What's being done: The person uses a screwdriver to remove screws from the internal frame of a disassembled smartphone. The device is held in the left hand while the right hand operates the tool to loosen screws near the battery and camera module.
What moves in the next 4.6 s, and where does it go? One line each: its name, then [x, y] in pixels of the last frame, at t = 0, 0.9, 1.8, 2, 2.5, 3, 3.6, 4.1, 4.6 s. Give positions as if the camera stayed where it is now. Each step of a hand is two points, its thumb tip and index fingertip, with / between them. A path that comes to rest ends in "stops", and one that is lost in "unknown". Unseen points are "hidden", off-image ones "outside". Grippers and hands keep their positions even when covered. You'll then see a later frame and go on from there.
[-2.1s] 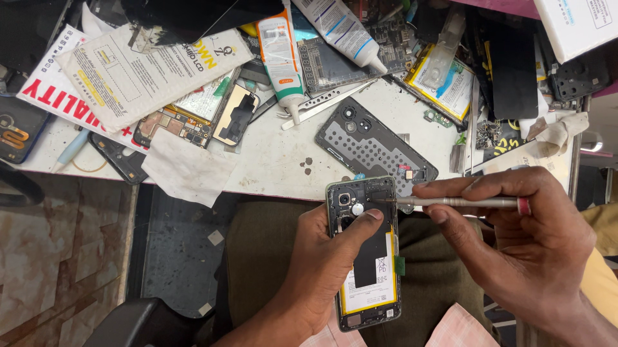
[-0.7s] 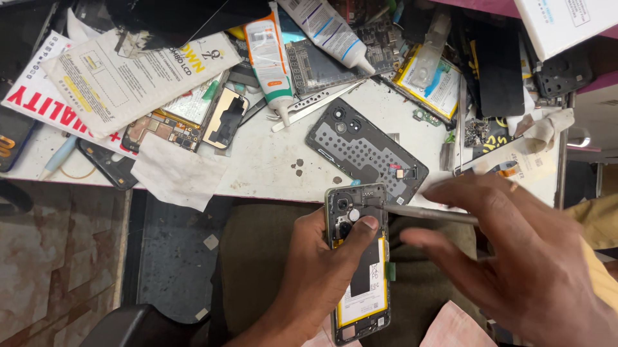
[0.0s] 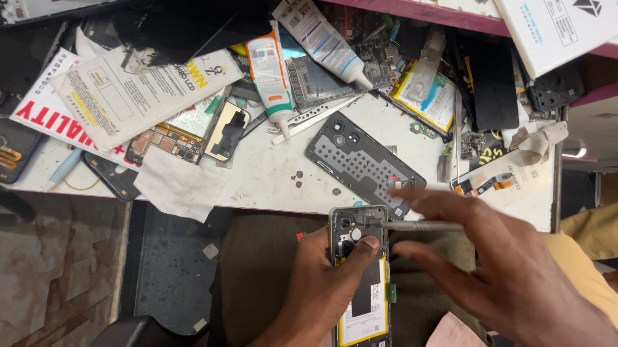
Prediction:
opened smartphone with yellow-edged battery: [361, 281] [355, 271] [352, 262] [352, 263] [352, 264] [354, 266] [357, 274] [358, 279] [348, 274]
silver precision screwdriver with red cap: [449, 227] [433, 181] [445, 191] [443, 191] [444, 190] [440, 203] [443, 211] [449, 206] [446, 185]
left hand: [375, 241]/[379, 248] [364, 226]/[368, 237] [360, 221]/[363, 232] [363, 223]/[366, 232] [363, 224]/[367, 235] [366, 226]/[371, 235] [370, 231]/[375, 244] [372, 237]/[377, 243] [362, 228]/[365, 238]
right hand: [416, 252]/[429, 210] [415, 190]/[431, 177] [440, 198]/[464, 181] [437, 197]/[462, 183] [439, 197]/[465, 180] [431, 207]/[458, 189] [421, 222]/[437, 187] [419, 222]/[433, 192] [426, 189]/[444, 180]

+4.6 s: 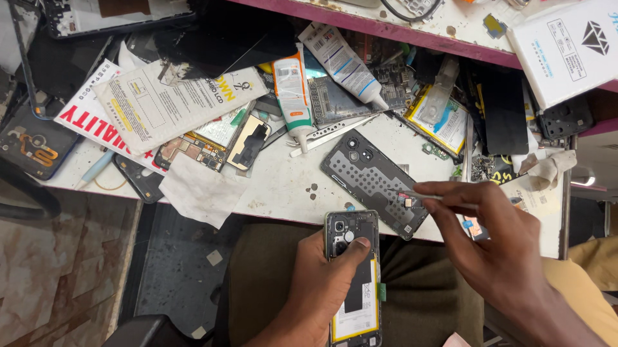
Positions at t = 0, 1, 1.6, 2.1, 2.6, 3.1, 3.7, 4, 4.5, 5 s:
opened smartphone with yellow-edged battery: [353, 284] [362, 280] [366, 283] [367, 284] [366, 284] [365, 286] [367, 294] [368, 298] [361, 291] [359, 288]
silver precision screwdriver with red cap: [452, 201] [443, 213] [437, 215] [438, 216] [437, 218] [439, 242] [437, 237] [441, 238] [452, 207] [422, 188]
left hand: [368, 239]/[372, 250] [378, 237]/[380, 249] [383, 243]/[385, 251] [383, 243]/[386, 252] [382, 242]/[386, 253] [385, 251]/[385, 264] [387, 260]/[387, 272] [389, 263]/[389, 270] [377, 252]/[380, 262] [374, 244]/[374, 259]
right hand: [433, 205]/[450, 197] [445, 216]/[471, 204] [437, 219]/[458, 205] [436, 219]/[456, 205] [438, 224]/[454, 205] [424, 239]/[456, 224] [426, 259]/[443, 226] [426, 253]/[447, 217] [433, 210]/[448, 203] [420, 195]/[421, 189]

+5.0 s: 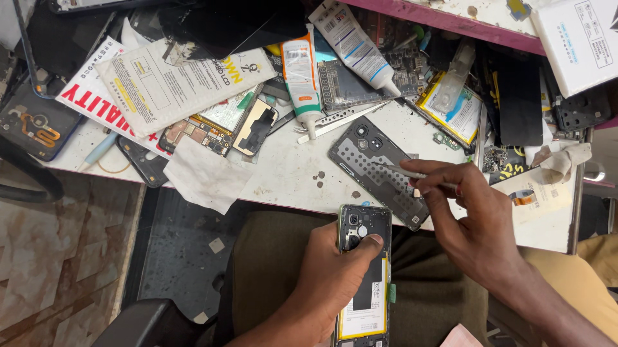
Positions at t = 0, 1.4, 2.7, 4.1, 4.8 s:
opened smartphone with yellow-edged battery: [364, 280] [376, 281] [375, 292] [365, 286] [366, 286]
silver precision screwdriver with red cap: [433, 179] [433, 206] [441, 235] [445, 200] [445, 193]
left hand: [381, 235]/[381, 251] [393, 238]/[396, 244] [398, 261]/[401, 264] [386, 245]/[388, 257] [388, 246]/[390, 258]
right hand: [431, 187]/[432, 180] [448, 211]/[455, 198] [437, 250]/[456, 221] [438, 205]/[448, 198] [435, 194]/[448, 186]

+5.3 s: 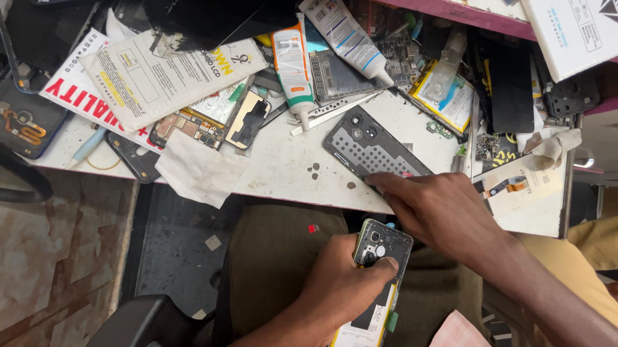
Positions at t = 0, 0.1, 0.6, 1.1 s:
silver precision screwdriver with red cap: [439, 177] [439, 176] [438, 171] [419, 174]
left hand: [397, 260]/[395, 276] [397, 260]/[393, 275] [392, 249]/[389, 267] [392, 246]/[390, 261]
right hand: [390, 198]/[375, 179] [393, 193]/[381, 175] [438, 165]/[453, 154] [422, 179]/[443, 168]

